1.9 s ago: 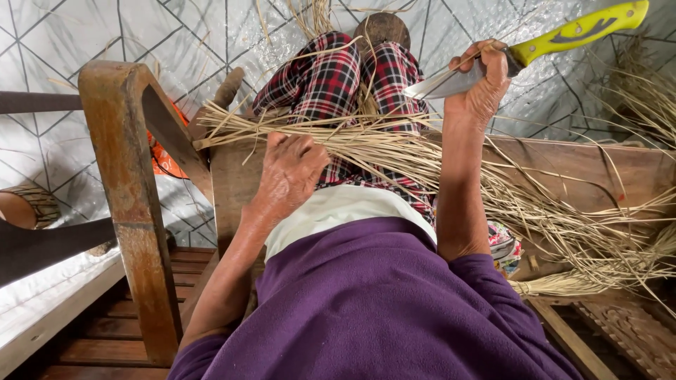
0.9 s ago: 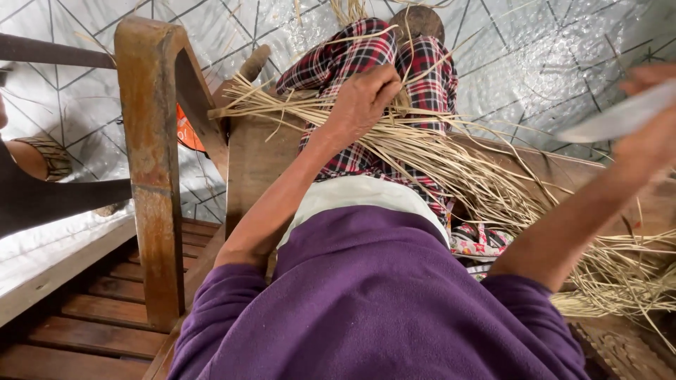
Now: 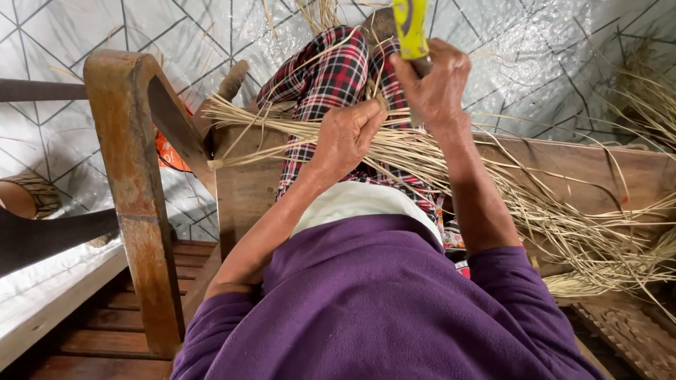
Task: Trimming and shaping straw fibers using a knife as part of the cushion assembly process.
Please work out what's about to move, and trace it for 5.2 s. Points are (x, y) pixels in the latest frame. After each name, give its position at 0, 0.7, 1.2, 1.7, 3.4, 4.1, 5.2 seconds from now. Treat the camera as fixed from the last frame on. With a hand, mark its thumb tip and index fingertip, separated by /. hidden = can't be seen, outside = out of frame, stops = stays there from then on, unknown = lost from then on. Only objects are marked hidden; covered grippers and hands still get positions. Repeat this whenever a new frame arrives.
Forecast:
knife with yellow-green handle: (416, 55) (539, 11) (574, 4) (373, 79) (461, 29) (489, 33) (498, 76)
long thin straw strand: (382, 101) (413, 99) (357, 100) (362, 116) (414, 88) (409, 99) (417, 115)
left hand: (384, 111)/(369, 132) (311, 166)/(298, 185) (333, 119)/(325, 138) (371, 122)/(357, 140) (385, 173)/(407, 164) (361, 128)/(357, 135) (401, 132)/(400, 136)
right hand: (399, 54)/(420, 55) (526, 2)/outside (551, 4)/(546, 12) (354, 83)/(379, 108) (445, 31)/(467, 63) (454, 34)/(471, 43) (452, 86)/(453, 86)

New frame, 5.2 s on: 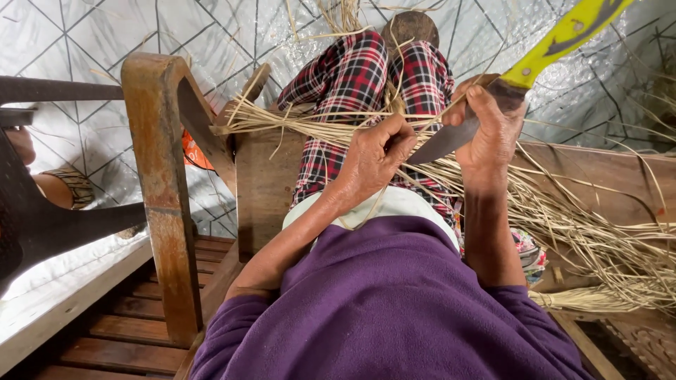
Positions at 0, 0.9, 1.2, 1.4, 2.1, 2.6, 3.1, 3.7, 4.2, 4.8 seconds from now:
knife with yellow-green handle: (518, 80) (493, 99) (499, 100) (507, 97) (554, 81) (577, 68) (598, 53) (662, 31) (463, 78) (578, 44)
long thin straw strand: (433, 118) (438, 117) (443, 119) (448, 117) (449, 131) (441, 126) (427, 133) (445, 107) (388, 91) (418, 121)
left hand: (416, 135)/(415, 139) (426, 127)/(428, 127) (424, 134)/(432, 130) (423, 138)/(431, 138) (389, 164)/(390, 179) (358, 184)/(351, 195) (320, 200)/(312, 208) (277, 188)/(271, 196) (378, 121)/(377, 126) (378, 138)/(370, 143)
right hand: (470, 90)/(471, 90) (437, 115)/(444, 126) (444, 112)/(444, 120) (454, 108)/(453, 112) (504, 84)/(503, 84) (528, 68)/(530, 68) (557, 46)/(562, 47) (625, 20)/(637, 21) (440, 85)/(439, 95) (554, 32)/(582, 36)

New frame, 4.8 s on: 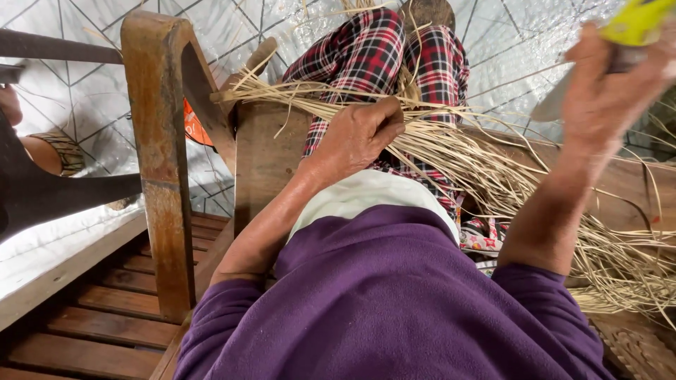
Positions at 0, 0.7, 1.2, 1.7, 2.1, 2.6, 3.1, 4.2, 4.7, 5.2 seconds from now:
knife with yellow-green handle: (623, 38) (522, 75) (555, 47) (421, 82) (418, 53) (547, 8) (568, 14) (414, 67) (491, 29) (561, 1)
long thin straw strand: (444, 109) (443, 98) (441, 96) (398, 109) (402, 115) (418, 108) (408, 53) (412, 100) (434, 104) (420, 121)
left hand: (401, 123)/(391, 128) (420, 105)/(416, 111) (384, 113)/(372, 120) (396, 111)/(395, 104) (394, 136)/(385, 152) (318, 180)/(316, 191) (268, 106)/(281, 83) (412, 108)/(407, 121) (388, 155)/(379, 174) (331, 189)/(325, 212)
right hand: (598, 23)/(628, 29) (492, 71)/(476, 76) (525, 40)/(528, 45) (395, 92)/(419, 95) (404, 58)/(414, 62) outside (547, 10)/outside (407, 74)/(422, 80) (470, 34)/(482, 51) (539, 12)/(567, 13)

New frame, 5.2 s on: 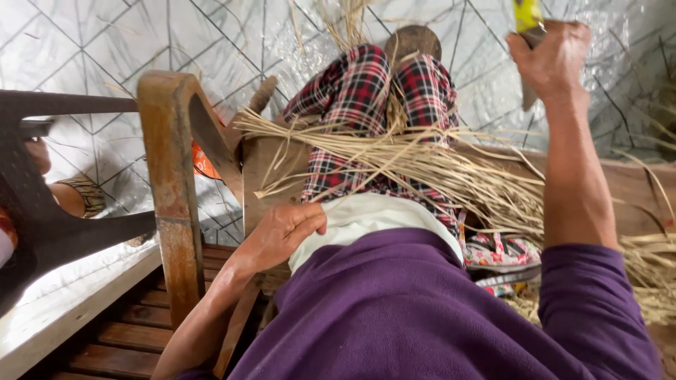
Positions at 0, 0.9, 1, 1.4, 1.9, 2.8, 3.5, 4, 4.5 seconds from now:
knife with yellow-green handle: (529, 27) (631, 36) (560, 71) (449, 95) (451, 95) (520, 74) (584, 52) (658, 41) (671, 47)
long thin straw strand: (407, 146) (370, 119) (378, 100) (395, 117) (402, 122) (433, 128) (442, 133) (450, 129) (471, 80)
left hand: (323, 216)/(319, 237) (347, 154)/(354, 176) (360, 139)/(370, 158) (386, 126)/(392, 134) (392, 133)/(396, 135) (404, 167)/(407, 170) (351, 188)/(354, 198) (311, 197)/(318, 211) (342, 162)/(329, 178)
right hand: (510, 38)/(537, 37) (593, 28)/(586, 31) (517, 72)/(509, 74) (398, 122)/(407, 119) (401, 120)/(410, 119) (481, 85)/(478, 89) (542, 46)/(549, 48) (619, 29)/(630, 33) outside/(652, 38)

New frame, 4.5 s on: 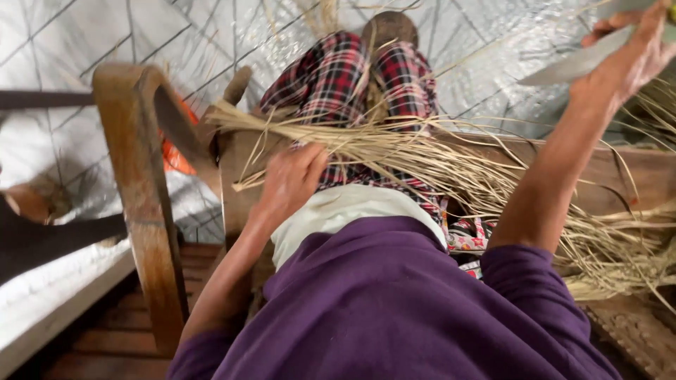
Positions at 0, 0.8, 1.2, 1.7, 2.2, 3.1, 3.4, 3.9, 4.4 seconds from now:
knife with yellow-green handle: (646, 30) (368, 90) (381, 63) (447, 1) outside (364, 83) (399, 19) (461, 3) (402, 20)
long thin straw strand: (454, 65) (358, 124) (382, 126) (381, 123) (365, 91) (351, 126) (375, 116) (344, 102) (365, 64)
left hand: (325, 153)/(313, 171) (355, 128)/(354, 134) (384, 167)/(374, 177) (328, 214)/(330, 224) (283, 168)/(287, 190) (352, 144)/(353, 154) (357, 196)/(349, 210) (215, 192)/(229, 201) (341, 97)/(340, 77)
right hand: (655, 4)/(628, 21) (348, 102)/(354, 102) (362, 66)/(368, 83) (429, 2)/outside outside/(508, 6) (342, 85)/(351, 101) (380, 22)/(395, 37) outside (386, 20)/(411, 53)

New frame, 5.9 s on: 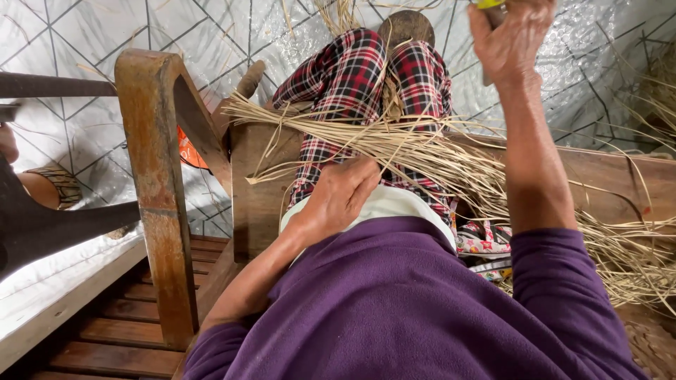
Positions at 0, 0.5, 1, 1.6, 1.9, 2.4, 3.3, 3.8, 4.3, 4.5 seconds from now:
knife with yellow-green handle: hidden (577, 20) (456, 73) (457, 73) (469, 68) (520, 45) (639, 9) (417, 80) (412, 79) (408, 84)
long thin straw strand: (423, 118) (353, 94) (395, 98) (406, 102) (416, 103) (425, 121) (430, 108) (364, 71) (363, 83) (361, 85)
left hand: (376, 174)/(363, 190) (335, 138)/(338, 156) (385, 113)/(383, 120) (393, 121)/(393, 123) (396, 130)/(399, 132) (367, 158)/(380, 165) (288, 179)/(289, 194) (368, 83)/(374, 84) (374, 90)/(374, 87) (370, 93)/(370, 91)

